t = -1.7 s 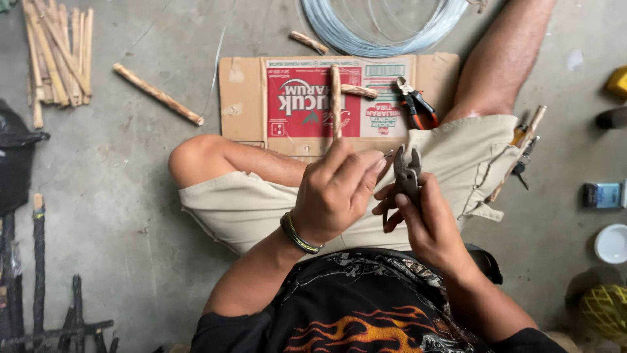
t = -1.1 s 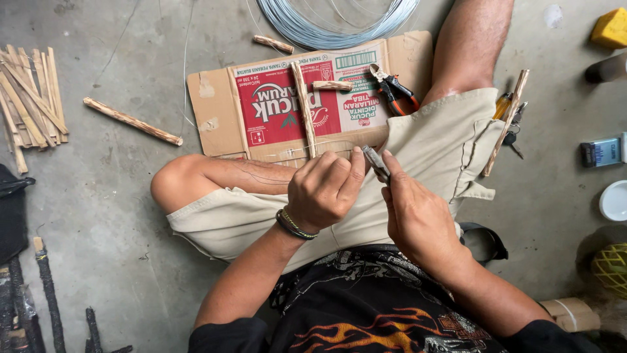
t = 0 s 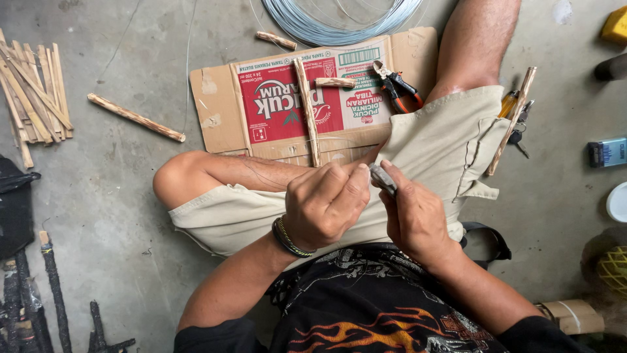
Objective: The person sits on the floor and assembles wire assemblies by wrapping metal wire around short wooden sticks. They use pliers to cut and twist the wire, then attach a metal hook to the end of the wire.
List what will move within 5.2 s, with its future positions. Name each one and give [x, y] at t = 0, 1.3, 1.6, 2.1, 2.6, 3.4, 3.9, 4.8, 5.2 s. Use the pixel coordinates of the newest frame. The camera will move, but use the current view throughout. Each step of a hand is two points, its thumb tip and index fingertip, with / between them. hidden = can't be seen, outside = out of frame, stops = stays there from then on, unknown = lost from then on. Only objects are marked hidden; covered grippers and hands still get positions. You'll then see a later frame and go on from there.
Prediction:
grey metal pliers: [385, 180] [379, 180] [372, 174] [352, 109] [353, 120] [353, 127] stops
orange and black wire cutters: [396, 85] [396, 85] [396, 85] [396, 85] [396, 85] [396, 85] [396, 85] [404, 91] [424, 78]
thin metal wire strand: [369, 166] [362, 165] [360, 161] [332, 145] [312, 156] [281, 145] [273, 148] [227, 147] [222, 143]
left hand: [364, 178]/[364, 164] [360, 177]/[359, 163] [358, 175]/[357, 159] [330, 151]/[330, 142] [303, 160]/[301, 154] [276, 149]/[273, 141] [264, 151]/[264, 150] [219, 146]/[232, 159] [216, 142]/[225, 150]
right hand: [382, 191]/[389, 166] [378, 192]/[381, 166] [376, 186]/[378, 163] [361, 123]/[371, 101] [361, 143]/[361, 126] [472, 143]/[505, 127] [501, 170]/[521, 155] [400, 108]/[408, 70] [412, 88]/[431, 61]

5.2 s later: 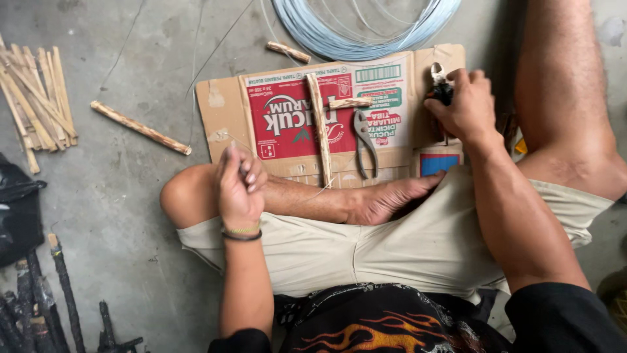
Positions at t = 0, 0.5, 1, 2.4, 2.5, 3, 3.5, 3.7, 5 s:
grey metal pliers: [363, 140] [360, 136] [382, 118] stops
orange and black wire cutters: [443, 92] [427, 95] stops
thin metal wire strand: [235, 152] [265, 136] [272, 136] [284, 89] [282, 91] [303, 84] [287, 77] [258, 70] [290, 119]
left hand: [229, 151]/[238, 159] [260, 133]/[267, 141] [267, 128]/[272, 136] [274, 81]/[276, 87] [274, 77]/[276, 83] [285, 75]/[288, 87] [284, 73]/[288, 84] [271, 70]/[274, 82] [302, 129]/[302, 109]
right hand: [430, 102]/[452, 76] [349, 153]/[345, 129] [411, 101]/[417, 81] [342, 40]/[343, 35] outside outside unknown

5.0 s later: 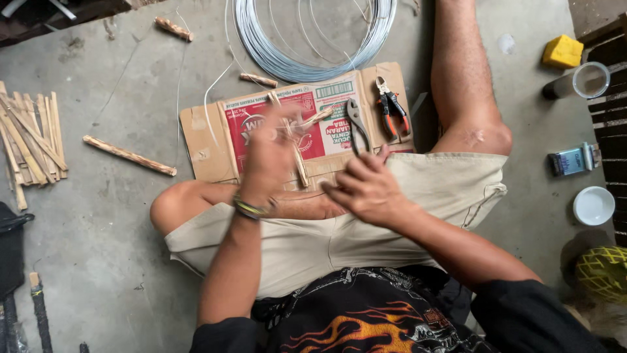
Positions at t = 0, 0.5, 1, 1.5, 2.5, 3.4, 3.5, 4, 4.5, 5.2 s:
orange and black wire cutters: [391, 106] [391, 106] [402, 101] [362, 170] [367, 182] [385, 241] [385, 244] [383, 257] [374, 228] [378, 201]
thin metal wire strand: [282, 123] [296, 124] [307, 140] [333, 158] [340, 168] [348, 215] [348, 217] [348, 228] [332, 184] [354, 181]
left hand: [293, 130]/[292, 115] [294, 150]/[302, 135] [310, 148]/[313, 143] [328, 162]/[330, 157] [336, 174]/[335, 169] [346, 220]/[338, 213] [347, 223]/[338, 214] [348, 241]/[355, 229] [324, 196]/[327, 184] [352, 190]/[360, 171]
right hand: [339, 196]/[327, 184] [376, 136]/[379, 120] [396, 115]/[396, 110] [354, 181]/[355, 151] [361, 192]/[363, 164] [403, 243]/[388, 264] [406, 241]/[392, 267] [393, 245]/[403, 277] [384, 235]/[355, 237] [369, 219]/[369, 196]

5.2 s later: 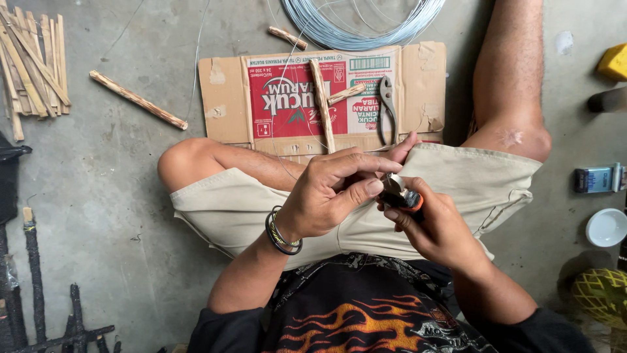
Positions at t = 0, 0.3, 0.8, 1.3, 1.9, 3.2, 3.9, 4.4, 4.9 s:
orange and black wire cutters: [401, 196] [398, 198] [391, 198] [404, 202] [399, 213] [389, 224] [441, 95] [428, 102] [428, 102]
thin metal wire strand: [385, 176] [387, 182] [386, 188] [391, 196] [387, 203] [373, 201] [327, 136] [311, 121] [326, 130]
left hand: [381, 186]/[394, 167] [387, 191]/[405, 168] [387, 200]/[405, 178] [391, 206]/[411, 183] [386, 210]/[405, 191] [371, 206]/[383, 196] [320, 147]/[320, 138] [303, 133]/[302, 129] [319, 144]/[315, 139]
right hand: [387, 213]/[391, 189] [387, 197]/[399, 171] [384, 200]/[396, 180] [386, 202]/[399, 186] [384, 223]/[399, 213] [389, 242]/[373, 223] [414, 102]/[424, 103] [378, 110]/[400, 85] [346, 110]/[357, 96]

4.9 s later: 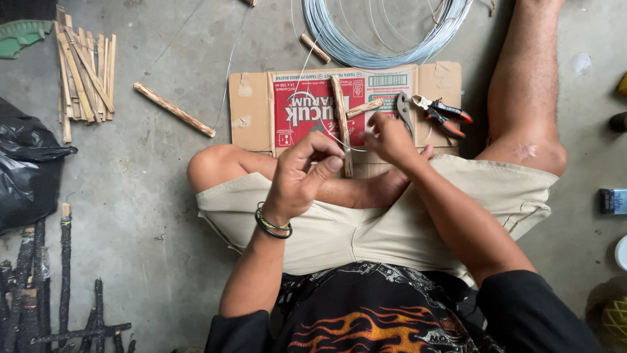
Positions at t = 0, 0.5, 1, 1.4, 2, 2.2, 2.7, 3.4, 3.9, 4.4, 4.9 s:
grey metal pliers: [405, 115] [404, 118] [417, 112] [431, 100] [328, 160] hidden [323, 201] [376, 174] [413, 230] [410, 228] [410, 218]
thin metal wire strand: [346, 149] [326, 145] [317, 146] [319, 148] [337, 163] [338, 169] [342, 191] [351, 163] [378, 199] [379, 202] [386, 199]
left hand: [339, 161]/[336, 156] [318, 153]/[317, 148] [312, 152]/[310, 147] [312, 153]/[312, 150] [327, 170]/[330, 168] [329, 177]/[331, 179] [332, 200]/[329, 202] [339, 176]/[345, 172] [369, 204]/[368, 206] [373, 208]/[374, 209] [375, 203]/[380, 202]
right hand: [365, 136]/[375, 124] [395, 121]/[407, 111] [416, 104]/[424, 102] [441, 100]/[446, 87] [343, 153]/[342, 119] [328, 172]/[342, 137] [332, 176]/[339, 153] [385, 182]/[369, 162] [430, 233]/[397, 240] [431, 233]/[400, 242] [422, 234]/[403, 234]

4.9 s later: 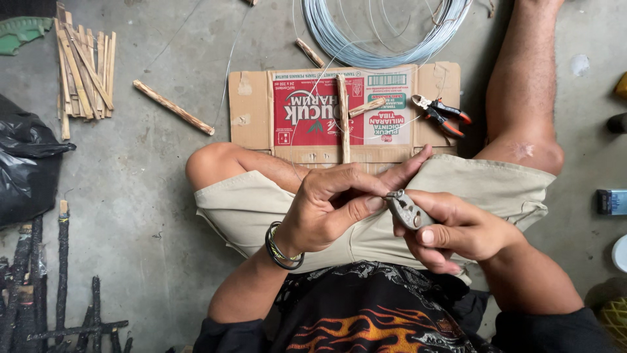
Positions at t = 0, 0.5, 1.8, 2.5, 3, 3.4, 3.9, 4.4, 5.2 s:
grey metal pliers: [414, 217] [425, 211] [397, 143] [408, 141] stops
long wooden stick: [344, 121] [344, 121] [344, 121] [331, 112] [437, 182] [593, 198] outside outside outside
thin metal wire strand: [388, 197] [406, 201] [369, 136] [372, 143] [400, 155] [484, 186] [518, 213] [535, 233] [584, 219]
left hand: [378, 201]/[384, 201] [392, 202]/[402, 192] [348, 141]/[354, 135] [353, 144]/[360, 137] [382, 160]/[395, 155] [468, 194]/[471, 193] [500, 214]/[512, 211] [516, 234]/[521, 251] [546, 204]/[601, 208]
right hand: [424, 233]/[404, 234] [421, 216]/[420, 199] [394, 149]/[392, 136] [339, 153]/[339, 146] [443, 205]/[447, 194] [483, 227]/[491, 214] [546, 224]/[517, 223] [577, 236]/[555, 226] outside/[604, 217]

